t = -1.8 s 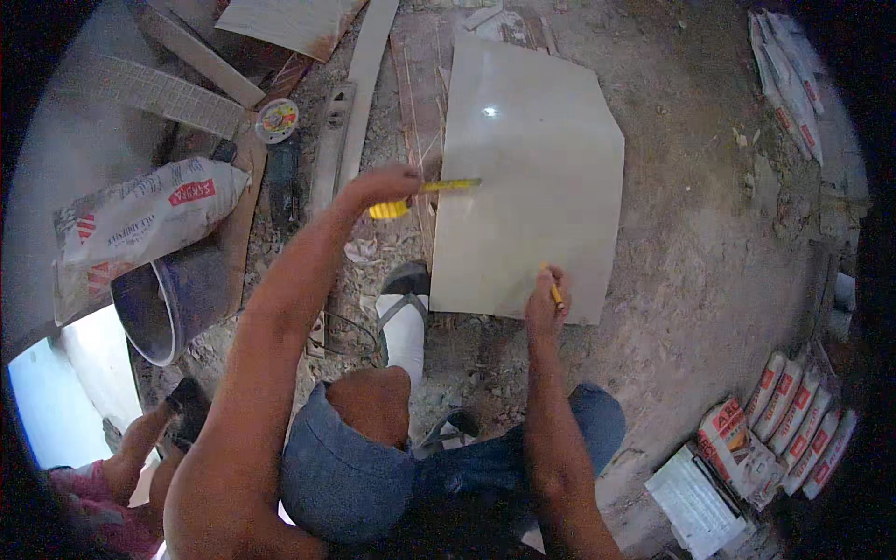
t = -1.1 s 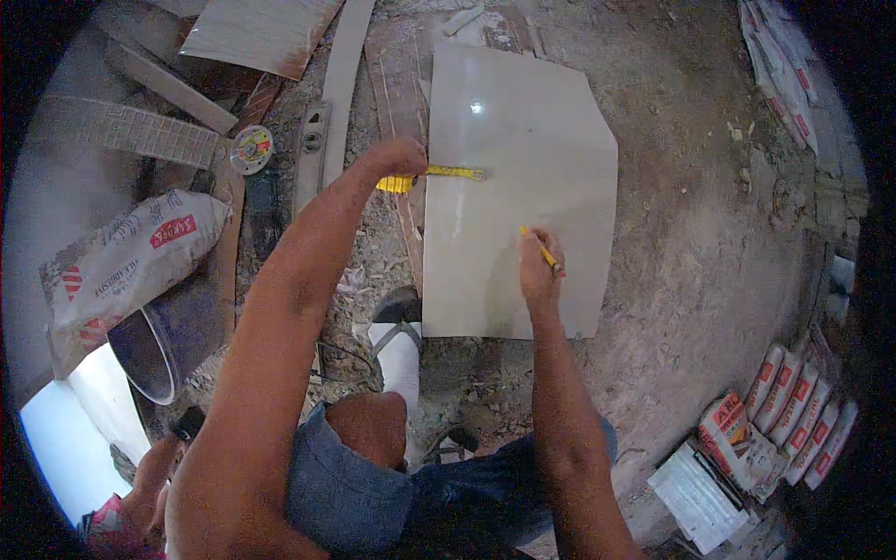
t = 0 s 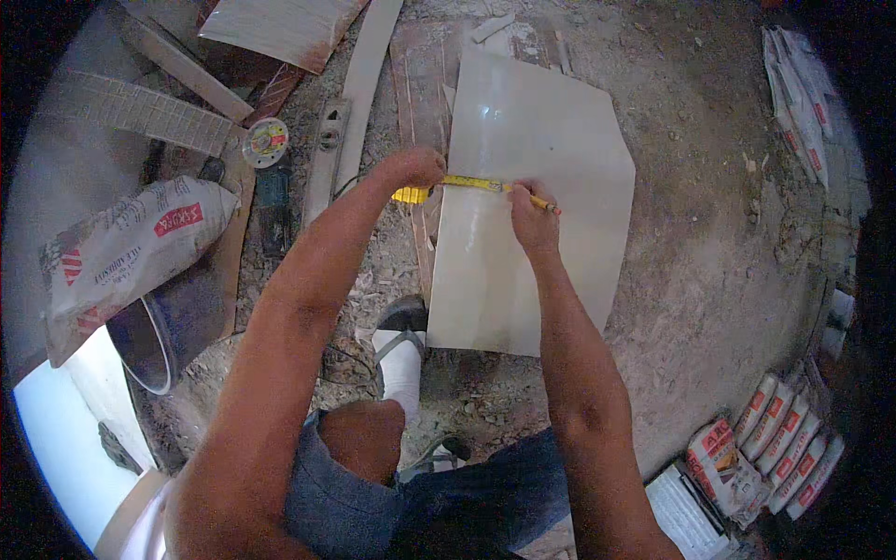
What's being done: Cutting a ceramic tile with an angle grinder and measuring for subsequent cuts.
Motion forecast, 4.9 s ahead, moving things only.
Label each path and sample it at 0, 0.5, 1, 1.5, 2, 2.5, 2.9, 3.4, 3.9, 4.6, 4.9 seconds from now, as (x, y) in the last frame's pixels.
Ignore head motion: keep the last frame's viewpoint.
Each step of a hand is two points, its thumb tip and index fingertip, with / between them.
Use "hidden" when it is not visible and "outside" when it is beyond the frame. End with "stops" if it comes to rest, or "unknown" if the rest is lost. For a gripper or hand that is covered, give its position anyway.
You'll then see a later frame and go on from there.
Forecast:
yellow tape measure: (410, 193) (414, 196) (413, 194) (410, 195) (383, 258) (359, 321) stops
yellow pencil: (539, 200) (529, 199) (529, 194) (533, 190) (567, 296) (502, 335) (474, 345) (473, 347) (461, 355) (475, 350) (476, 350)
metal spirit level: (318, 199) (318, 199) (318, 199) (318, 199) (318, 199) (315, 225) (427, 191) (474, 212) (469, 212) (479, 208) (489, 211)
left hand: (441, 183)/(437, 177) (441, 181)/(437, 177) (442, 183)/(439, 178) (441, 179)/(434, 175) (397, 296)/(388, 275) (328, 251)/(299, 211) (455, 140)/(390, 77) (488, 188)/(449, 141) (465, 181)/(446, 138) (469, 177)/(457, 139) (482, 183)/(476, 145)
right hand: (517, 189)/(515, 190) (513, 187)/(514, 190) (512, 186)/(513, 188) (508, 186)/(513, 184) (552, 279)/(544, 282) (490, 332)/(492, 322) (452, 341)/(460, 326) (461, 347)/(472, 344) (446, 354)/(442, 360) (460, 342)/(458, 349) (462, 345)/(461, 350)

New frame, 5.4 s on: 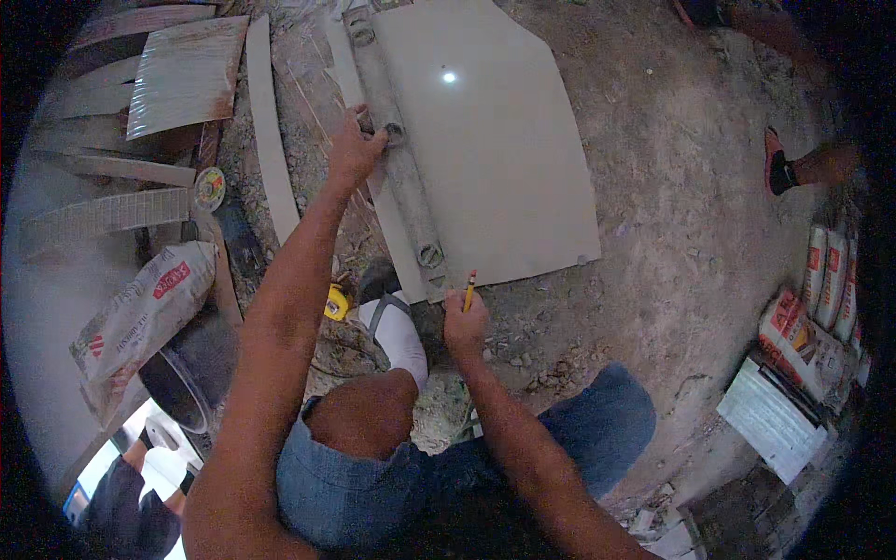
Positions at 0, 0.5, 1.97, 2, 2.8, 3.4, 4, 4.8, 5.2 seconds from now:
yellow pencil: (469, 293) (466, 293) (472, 290) (470, 291) (491, 285) (449, 31) (404, 12) (427, 121) (449, 97)
metal spirit level: (395, 148) (395, 146) (402, 149) (396, 150) (407, 147) (398, 123) (386, 116) (396, 155) (402, 124)
left hand: (382, 134)/(362, 109) (379, 136)/(358, 111) (402, 154)/(382, 119) (406, 160)/(384, 121) (414, 198)/(399, 119) (421, 198)/(400, 124) (420, 178)/(399, 129) (415, 196)/(405, 148) (436, 172)/(420, 124)
right hand: (452, 293)/(456, 301) (447, 295)/(454, 301) (450, 292)/(456, 300) (450, 292)/(456, 300) (472, 288)/(482, 296) (429, 23)/(429, 32) (390, 11)/(398, 19) (413, 126)/(420, 125) (432, 103)/(436, 98)

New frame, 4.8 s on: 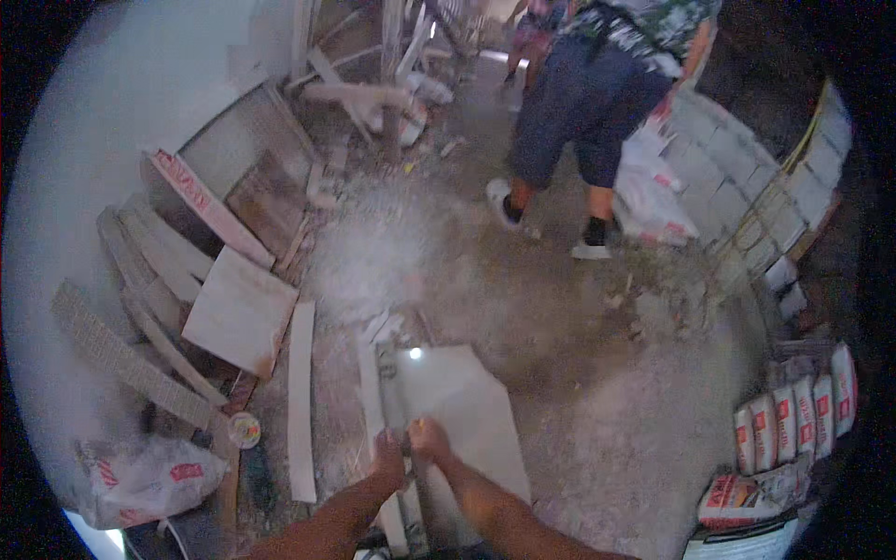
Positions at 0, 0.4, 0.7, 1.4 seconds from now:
yellow pencil: (420, 426) (440, 412) (425, 372) (436, 450)
metal spirit level: (402, 455) (414, 440) (409, 439) (407, 446)
left hand: (403, 478)/(401, 441) (424, 467)/(418, 431) (417, 471)/(406, 436) (407, 469)/(402, 438)
right hand: (410, 428)/(414, 427) (427, 416)/(430, 411) (418, 371)/(421, 372) (422, 451)/(431, 448)

